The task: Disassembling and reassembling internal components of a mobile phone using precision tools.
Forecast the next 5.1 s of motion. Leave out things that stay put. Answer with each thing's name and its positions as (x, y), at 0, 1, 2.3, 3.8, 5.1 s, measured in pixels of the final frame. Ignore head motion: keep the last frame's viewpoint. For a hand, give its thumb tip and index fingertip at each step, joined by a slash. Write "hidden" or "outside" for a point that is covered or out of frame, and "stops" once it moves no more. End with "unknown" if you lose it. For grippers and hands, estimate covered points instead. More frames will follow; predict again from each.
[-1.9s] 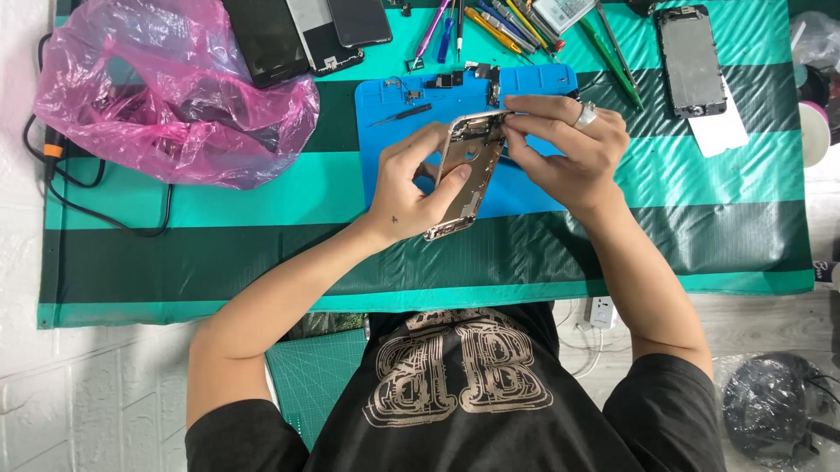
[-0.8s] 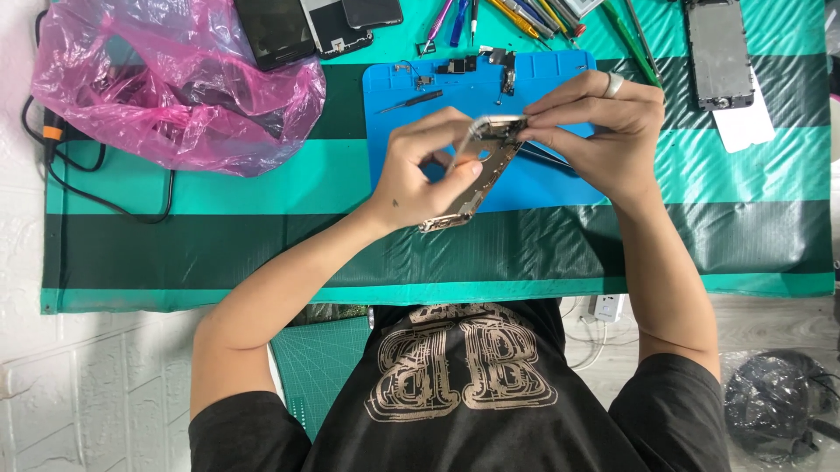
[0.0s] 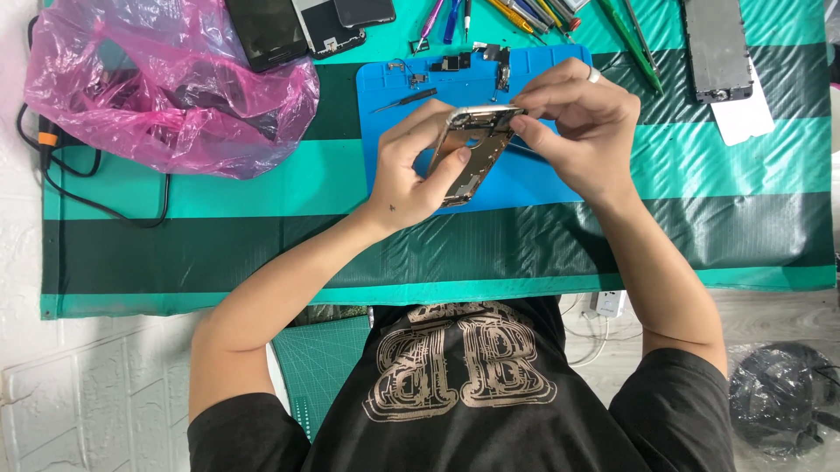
opened phone rear housing: (470, 155) (470, 153) (473, 153) (471, 152) (487, 163)
left hand: (467, 145)/(478, 122) (468, 149)/(477, 121) (467, 139)/(482, 139) (468, 143)/(470, 120) (487, 157)/(488, 134)
right hand: (509, 117)/(519, 101) (509, 114)/(516, 118) (528, 107)/(520, 118) (525, 109)/(529, 103) (530, 119)/(548, 124)

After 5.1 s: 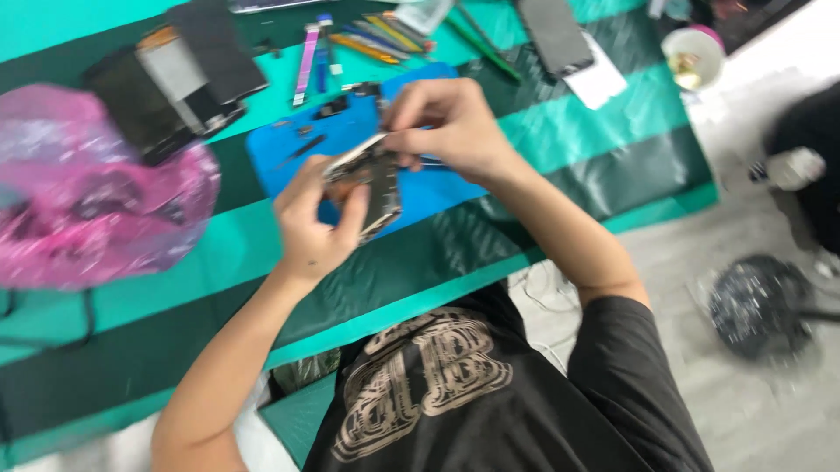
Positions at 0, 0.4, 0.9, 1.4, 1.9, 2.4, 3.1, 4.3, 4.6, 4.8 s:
opened phone rear housing: (364, 187) (362, 191) (357, 189) (337, 202) (336, 200) (337, 201) (330, 194) stops
small metal bracket: hidden hidden hidden hidden hidden hidden (369, 143) (348, 154) stops
left hand: (360, 183)/(355, 163) (359, 182)/(350, 178) (352, 180)/(342, 171) (345, 177)/(336, 169) (344, 169)/(343, 168) (354, 176)/(341, 175) (328, 165)/(314, 145) (335, 169)/(324, 150) (335, 170)/(325, 150) (330, 165)/(318, 143)
right hand: (381, 139)/(399, 138) (383, 148)/(391, 139) (364, 144)/(377, 140) (366, 171)/(382, 160) (375, 168)/(388, 156) (371, 169)/(384, 147) (378, 139)/(386, 145) (356, 149)/(351, 156) (351, 151)/(348, 157) (364, 160)/(362, 164)

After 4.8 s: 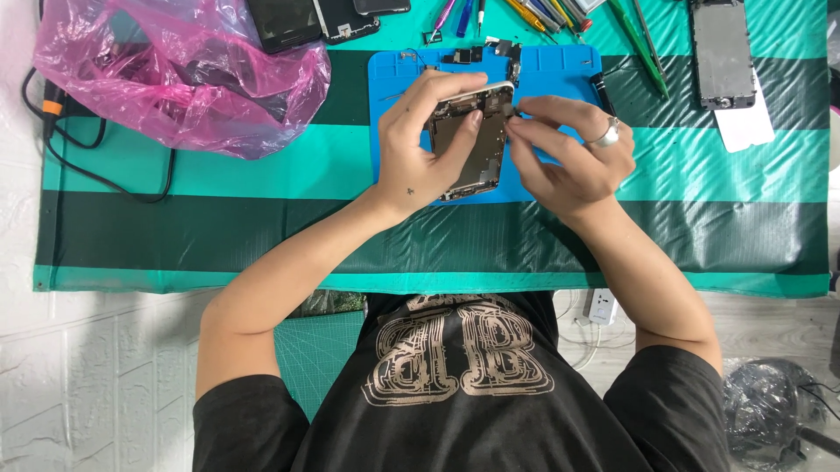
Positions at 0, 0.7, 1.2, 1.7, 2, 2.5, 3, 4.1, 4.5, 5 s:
opened phone rear housing: (470, 142) (474, 145) (473, 153) (469, 156) (469, 155) (469, 157) (466, 156) (456, 125) (396, 97) (414, 92)
left hand: (479, 111)/(482, 83) (479, 120)/(484, 86) (476, 125)/(492, 93) (479, 114)/(489, 98) (483, 117)/(487, 101) (481, 115)/(481, 101) (489, 111)/(480, 99) (486, 115)/(484, 96) (379, 18)/(384, 14) (428, 55)/(434, 49)
right hand: (517, 119)/(513, 123) (515, 109)/(516, 119) (507, 116)/(495, 121) (501, 109)/(489, 116) (493, 109)/(498, 111) (498, 104)/(502, 104) (511, 101)/(497, 103) (505, 116)/(500, 96) (564, 69)/(566, 66) (543, 98)/(545, 83)

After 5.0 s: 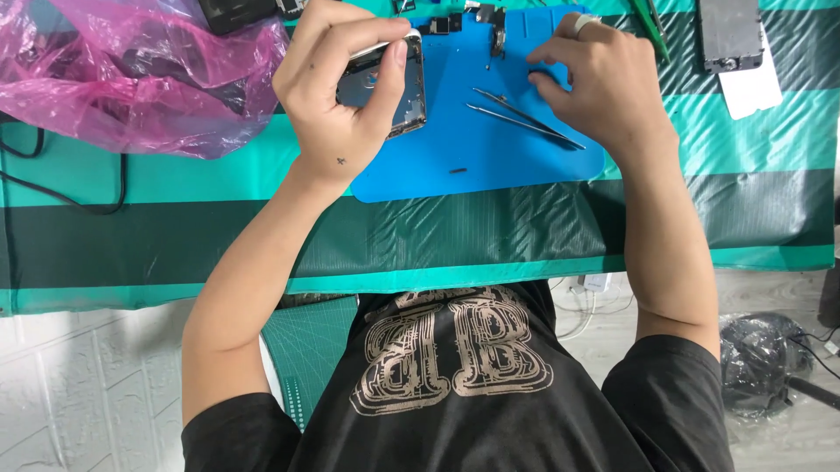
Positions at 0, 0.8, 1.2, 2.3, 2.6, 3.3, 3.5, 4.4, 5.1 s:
opened phone rear housing: (382, 87) (380, 88) (380, 90) (387, 93) (388, 95) (388, 97) (388, 97) (387, 95) (415, 130)
metal tweezers: (529, 121) (519, 122) (539, 90) (541, 82) (542, 81) (540, 79) (539, 79) (536, 80) (531, 110)
small metal bracket: hidden (495, 95) (495, 95) (495, 95) (495, 95) (495, 95) (493, 95) (491, 89) (479, 122)
left hand: (395, 41)/(401, 33) (397, 43)/(403, 33) (401, 44)/(403, 34) (403, 44)/(410, 34) (404, 47)/(411, 37) (406, 48)/(413, 36) (404, 47)/(411, 35) (408, 50)/(413, 36) (429, 84)/(435, 72)
right hand: (532, 71)/(534, 54) (513, 127)/(513, 115) (546, 98)/(543, 80) (534, 74)/(538, 77) (532, 82)/(535, 68) (536, 61)/(541, 73) (533, 66)/(539, 75) (529, 72)/(534, 74) (507, 134)/(508, 115)

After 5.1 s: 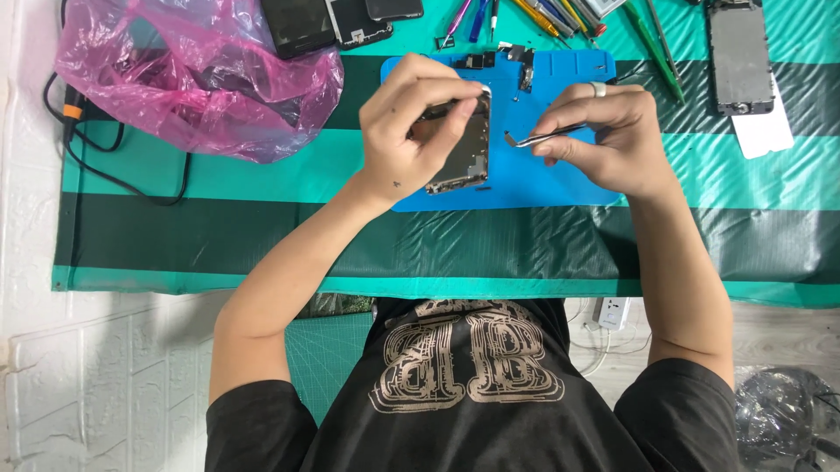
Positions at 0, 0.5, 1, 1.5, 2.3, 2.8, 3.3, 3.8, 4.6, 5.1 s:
opened phone rear housing: (455, 139) (462, 142) (464, 146) (465, 144) (464, 144) (464, 145) (474, 147) stops
metal tweezers: (556, 132) (545, 130) (541, 130) (544, 128) (566, 104) (553, 137) stops
small metal bracket: (509, 139) (504, 125) (502, 123) (505, 117) (493, 113) (495, 118) (510, 119) hidden hidden hidden
left hand: (471, 100)/(476, 91) (486, 112)/(493, 98) (492, 127)/(498, 105) (493, 120)/(497, 104) (484, 111)/(493, 101) (486, 114)/(494, 106) (496, 122)/(501, 114) (499, 122)/(503, 108) (501, 127)/(505, 104) (498, 119)/(505, 105)
right hand: (534, 152)/(535, 136) (530, 145)/(528, 132) (528, 143)/(527, 129) (529, 140)/(529, 125) (544, 107)/(559, 96) (528, 109)/(542, 100) (516, 132)/(510, 127) (512, 128)/(513, 119) (513, 123)/(515, 118) (510, 116)/(535, 124)

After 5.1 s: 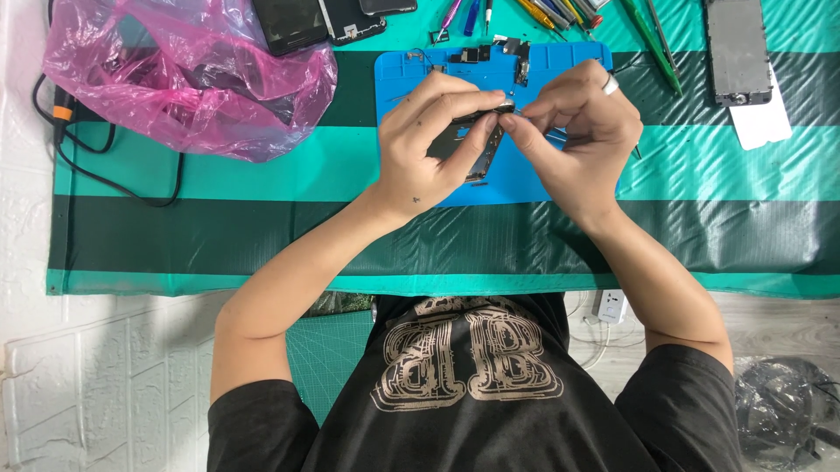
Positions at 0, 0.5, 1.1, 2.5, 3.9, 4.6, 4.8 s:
left hand: (493, 113)/(500, 99) (495, 115)/(500, 102) (496, 116)/(502, 104) (495, 111)/(501, 91) (474, 89)/(473, 67) (498, 108)/(516, 87) (497, 108)/(515, 87)
right hand: (505, 110)/(530, 118) (508, 110)/(514, 106) (507, 113)/(522, 112) (509, 110)/(518, 102) (546, 111)/(561, 106) (515, 129)/(533, 124) (517, 120)/(526, 132)

